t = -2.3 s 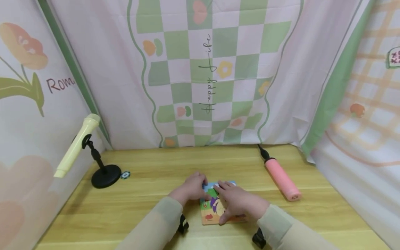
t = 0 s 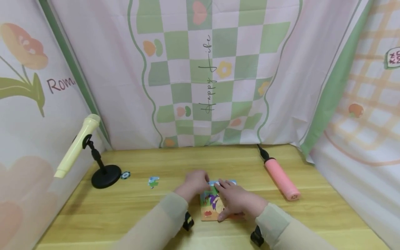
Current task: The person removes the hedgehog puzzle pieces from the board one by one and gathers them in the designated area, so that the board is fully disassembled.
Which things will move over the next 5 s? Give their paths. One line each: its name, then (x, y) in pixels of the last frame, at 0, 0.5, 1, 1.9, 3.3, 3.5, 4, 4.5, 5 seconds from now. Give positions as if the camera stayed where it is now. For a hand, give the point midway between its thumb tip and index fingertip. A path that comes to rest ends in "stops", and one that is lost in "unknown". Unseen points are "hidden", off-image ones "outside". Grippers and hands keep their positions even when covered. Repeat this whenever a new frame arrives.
purple and green edge puzzle piece: (216, 187) (216, 187) (217, 188) (184, 174) (173, 182) stops
blue corner puzzle piece with pink butterfly: hidden (231, 187) (231, 187) (231, 187) (231, 187) (231, 187) (230, 187) (220, 181) (190, 179)
left hand: (217, 186) (223, 190) (223, 189) (187, 173) (232, 190) (234, 193) (235, 192) (223, 184) (195, 181)
right hand: (224, 201) (228, 203) (231, 209) unknown

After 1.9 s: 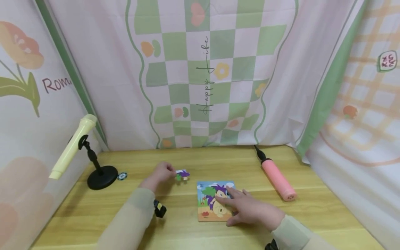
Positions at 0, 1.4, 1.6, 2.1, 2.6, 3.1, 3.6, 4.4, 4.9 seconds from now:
purple and green edge puzzle piece: (182, 175) (171, 183) stops
blue corner puzzle piece with pink butterfly: (227, 188) (227, 188) (227, 188) (227, 188) (217, 182) (188, 180) (192, 182) stops
left hand: (184, 174) (230, 191) (231, 194) (233, 193) (221, 185) (192, 182) (198, 183) (217, 198) (217, 197)

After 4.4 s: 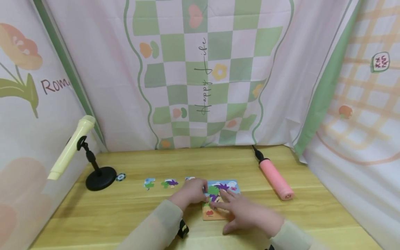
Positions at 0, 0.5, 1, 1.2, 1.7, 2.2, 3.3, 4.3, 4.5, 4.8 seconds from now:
puzzle piece with purple spines and small flower: (211, 199) (211, 199) (209, 198) (209, 197) (174, 185) (146, 203) stops
left hand: (216, 198) (216, 197) (215, 194) (214, 190) (178, 181) (150, 196) (222, 196) (228, 199) stops
right hand: (225, 216) (221, 222) stops

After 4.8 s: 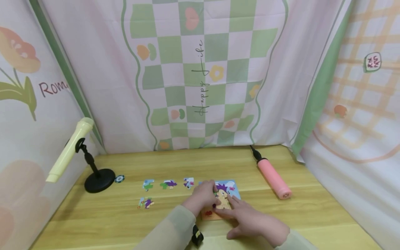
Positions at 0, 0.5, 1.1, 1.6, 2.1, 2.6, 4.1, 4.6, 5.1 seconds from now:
cream hedgehog center puzzle piece: (221, 199) (221, 198) (200, 183) (172, 196) (167, 202) stops
left hand: (227, 198) (225, 192) (204, 178) (176, 190) (172, 196) (173, 195) (235, 198) stops

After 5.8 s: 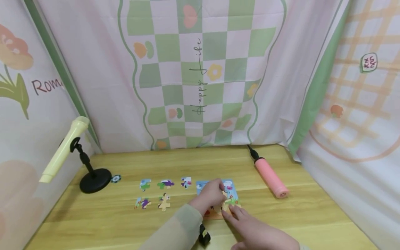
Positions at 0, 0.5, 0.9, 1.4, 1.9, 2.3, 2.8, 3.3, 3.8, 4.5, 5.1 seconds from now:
cream and blue puzzle piece with red flower: (230, 199) (229, 197) (222, 190) (187, 189) (185, 198) stops
orange corner puzzle piece with red apple: (207, 212) (207, 212) (207, 212) (207, 212) (207, 212) (207, 212) (207, 212) (207, 212) (207, 210) (191, 208) (144, 218)
left hand: (234, 194) (234, 193) (227, 184) (194, 185) (190, 194) (197, 194) (213, 206) (214, 209) (213, 206) (196, 202) (149, 212)

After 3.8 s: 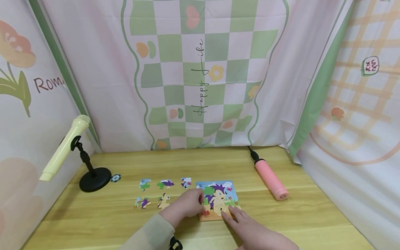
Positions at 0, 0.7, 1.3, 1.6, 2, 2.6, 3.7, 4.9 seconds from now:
orange corner puzzle piece with red apple: (207, 211) (191, 209) (144, 218) (136, 225) stops
left hand: (213, 207) (195, 203) (149, 211) (141, 219) (141, 218) (174, 192) (224, 209) (222, 202)

